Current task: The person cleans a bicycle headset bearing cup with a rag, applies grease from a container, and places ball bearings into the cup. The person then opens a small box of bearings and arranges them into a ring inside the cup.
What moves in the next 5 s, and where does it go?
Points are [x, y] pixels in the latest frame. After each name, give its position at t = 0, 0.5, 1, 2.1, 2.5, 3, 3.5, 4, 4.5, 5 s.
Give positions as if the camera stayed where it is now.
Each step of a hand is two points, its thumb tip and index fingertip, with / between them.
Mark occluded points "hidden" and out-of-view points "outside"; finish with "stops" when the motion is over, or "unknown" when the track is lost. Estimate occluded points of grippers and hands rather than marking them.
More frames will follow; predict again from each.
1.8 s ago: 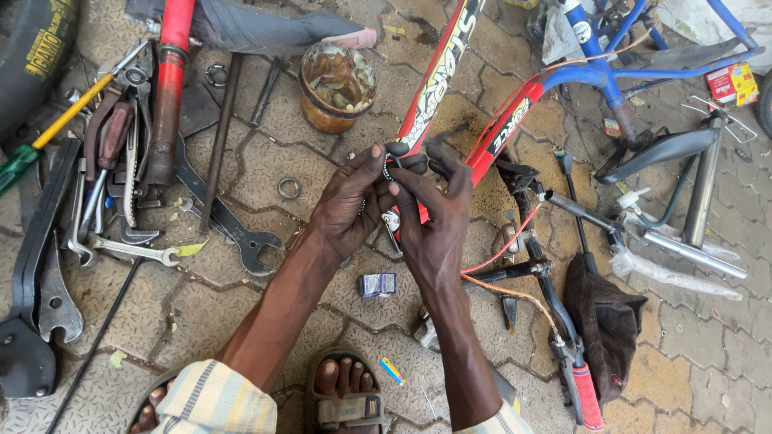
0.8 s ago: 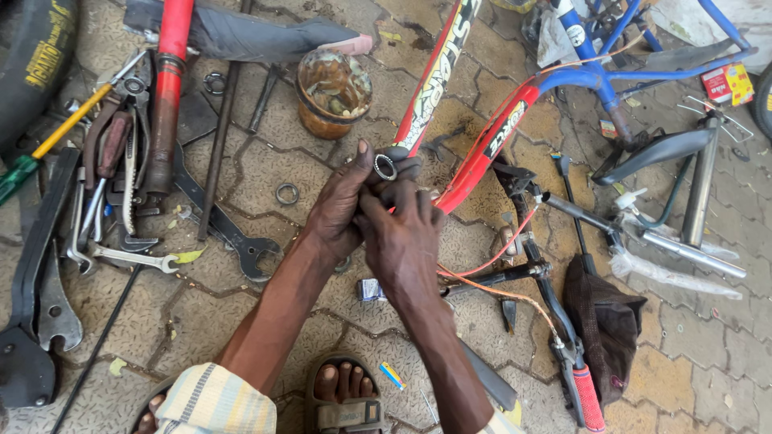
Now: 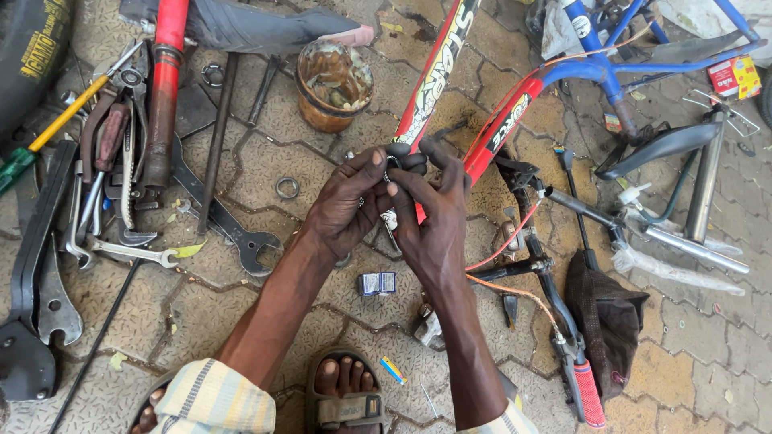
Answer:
left hand: [375, 158]/[402, 153] [377, 151]/[409, 162] [388, 164]/[413, 157] [375, 160]/[400, 146] [375, 160]/[402, 150] [365, 141]/[405, 151] [360, 136]/[401, 146] [372, 146]/[402, 156] [377, 149]/[400, 153] [370, 141]/[400, 158]
right hand: [390, 192]/[391, 173] [382, 198]/[416, 140] [381, 199]/[423, 136] [389, 190]/[392, 168] [380, 200]/[392, 151] [362, 216]/[365, 199] [390, 188]/[398, 178] [394, 191]/[395, 172] [390, 186]/[398, 172] [389, 198]/[402, 159]

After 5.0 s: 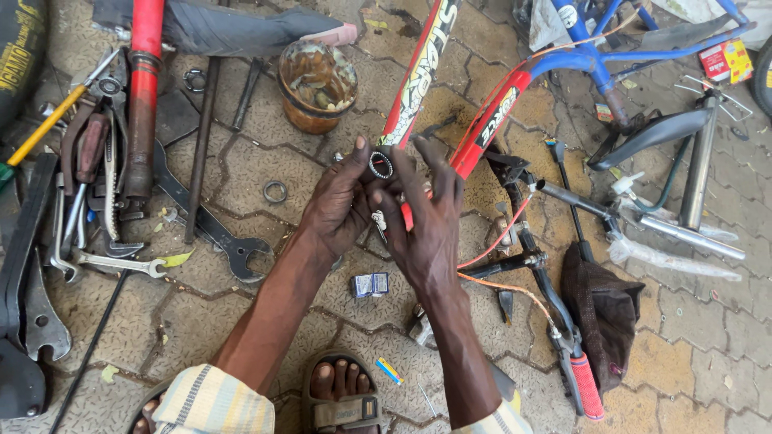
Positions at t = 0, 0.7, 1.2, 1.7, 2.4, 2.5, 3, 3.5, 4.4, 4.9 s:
dark steel bearing cup ring: [380, 165] [376, 160] [374, 157] [370, 154] [372, 153] [372, 153] [371, 154] [376, 158] [332, 257] [332, 257]
bunch of small steel ball bearings: hidden hidden hidden [350, 198] [352, 198] [352, 198] [350, 198] [352, 200] [256, 183] [230, 181]
left hand: [357, 141]/[389, 156] [359, 145]/[393, 157] [345, 141]/[389, 143] [344, 143]/[382, 137] [345, 140]/[387, 136] [344, 139]/[388, 136] [341, 140]/[386, 137] [350, 148]/[380, 143] [191, 117]/[271, 108] [209, 123]/[239, 91]
right hand: [379, 197]/[389, 158] [360, 209]/[378, 150] [353, 208]/[354, 191] [376, 184]/[384, 172] [371, 199]/[379, 186] [363, 205]/[368, 191] [363, 206]/[362, 193] [375, 183]/[380, 166] [334, 201]/[351, 154] [283, 200]/[287, 167]

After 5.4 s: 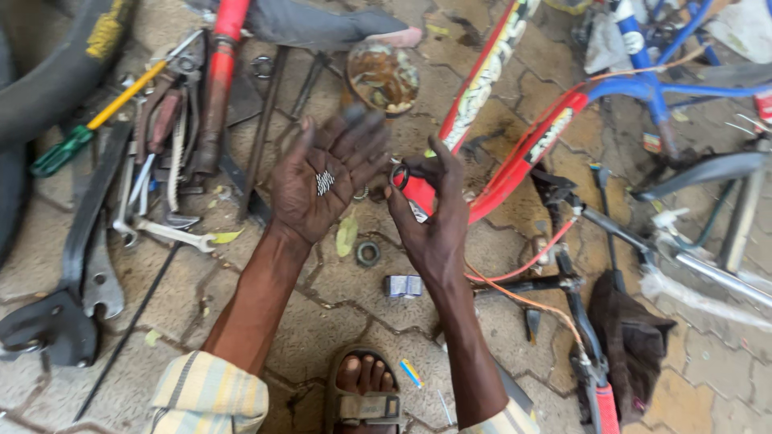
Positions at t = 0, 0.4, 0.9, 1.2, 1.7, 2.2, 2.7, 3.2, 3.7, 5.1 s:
steel bearing cup ring: [399, 176] [406, 148] [412, 145] [417, 155] [420, 159] [415, 160] [414, 162] [409, 156] [411, 163] [409, 150]
bunch of small steel ball bearings: [323, 182] [366, 186] [376, 190] [382, 193] [383, 196] [380, 198] [380, 195] [377, 194] [376, 196] [381, 192]
left hand: [303, 119]/[350, 109] [386, 140]/[418, 126] [387, 130]/[423, 122] [395, 142]/[426, 138] [399, 140]/[430, 152] [395, 132]/[426, 151] [397, 141]/[431, 144] [389, 138]/[419, 141] [393, 146]/[424, 150] [383, 131]/[417, 137]
right hand: [387, 193]/[433, 141] [396, 184]/[427, 146] [383, 198]/[388, 186] [427, 175]/[434, 165] [419, 186]/[420, 164] [409, 198]/[433, 152] [405, 193]/[452, 133] [404, 201]/[413, 159] [411, 186]/[423, 161] [389, 214]/[402, 177]

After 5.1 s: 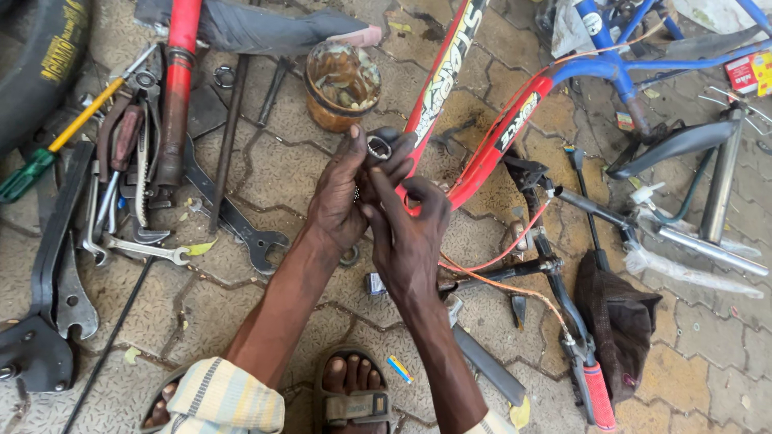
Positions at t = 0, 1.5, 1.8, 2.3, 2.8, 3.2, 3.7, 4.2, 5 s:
steel bearing cup ring: [379, 147] [391, 161] [390, 163] [395, 176] [379, 152] [383, 153] [389, 158] [383, 158] [383, 160]
left hand: [350, 131]/[387, 134] [371, 140]/[399, 149] [373, 144]/[401, 153] [380, 142]/[416, 170] [355, 134]/[396, 138] [358, 137]/[397, 134] [372, 148]/[399, 139] [357, 138]/[398, 145] [362, 135]/[404, 149]
right hand: [365, 213]/[374, 175] [392, 179]/[397, 163] [388, 182]/[392, 168] [380, 197]/[415, 133] [354, 212]/[358, 194] [385, 179]/[393, 170] [386, 178]/[394, 165] [395, 185]/[401, 169] [388, 186]/[394, 167]

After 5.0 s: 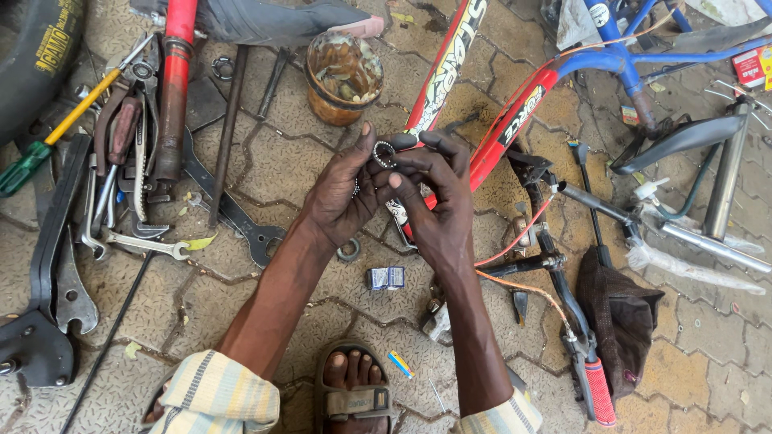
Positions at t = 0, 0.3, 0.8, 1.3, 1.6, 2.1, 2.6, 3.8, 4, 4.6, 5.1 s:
left hand: [363, 128]/[405, 143] [361, 133]/[403, 144] [358, 128]/[401, 138] [360, 130]/[399, 135] [367, 137]/[397, 133] [368, 137]/[398, 134] [370, 138]/[398, 133] [363, 136]/[394, 153] [366, 136]/[401, 151] [361, 137]/[399, 153] [351, 127]/[387, 125]
right hand: [390, 181]/[396, 161] [395, 174]/[397, 161] [392, 183]/[400, 164] [399, 183]/[405, 161] [390, 179]/[395, 162] [388, 179]/[395, 161] [386, 180]/[394, 166] [388, 185]/[387, 162] [386, 191]/[394, 152] [375, 198]/[400, 140] [411, 175]/[414, 146]

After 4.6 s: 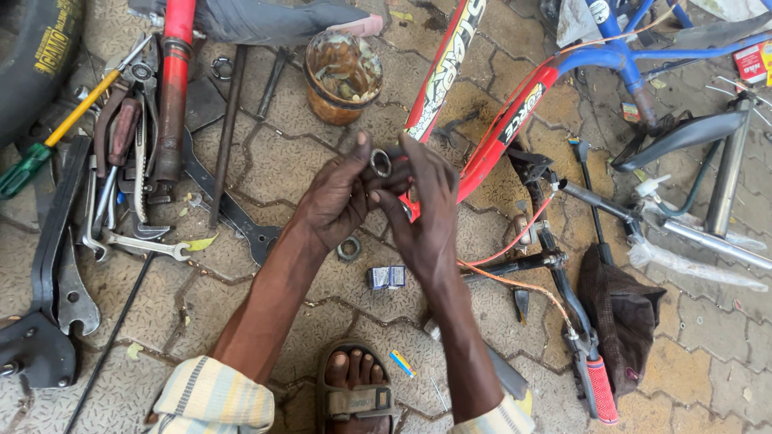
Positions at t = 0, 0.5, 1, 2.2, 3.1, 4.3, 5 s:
steel bearing cup ring: [380, 163] [376, 141] [372, 140] [384, 152] [400, 168] [381, 146] [384, 151]
left hand: [361, 136]/[399, 152] [351, 126]/[387, 124] [344, 128]/[384, 120] [361, 138]/[397, 137] [385, 146]/[419, 162] [358, 134]/[390, 128] [365, 143]/[392, 133]
right hand: [375, 197]/[400, 139] [411, 173]/[414, 144] [392, 210]/[380, 177] [391, 180]/[405, 155] [385, 188]/[420, 128] [384, 174]/[392, 163] [379, 188]/[388, 146]

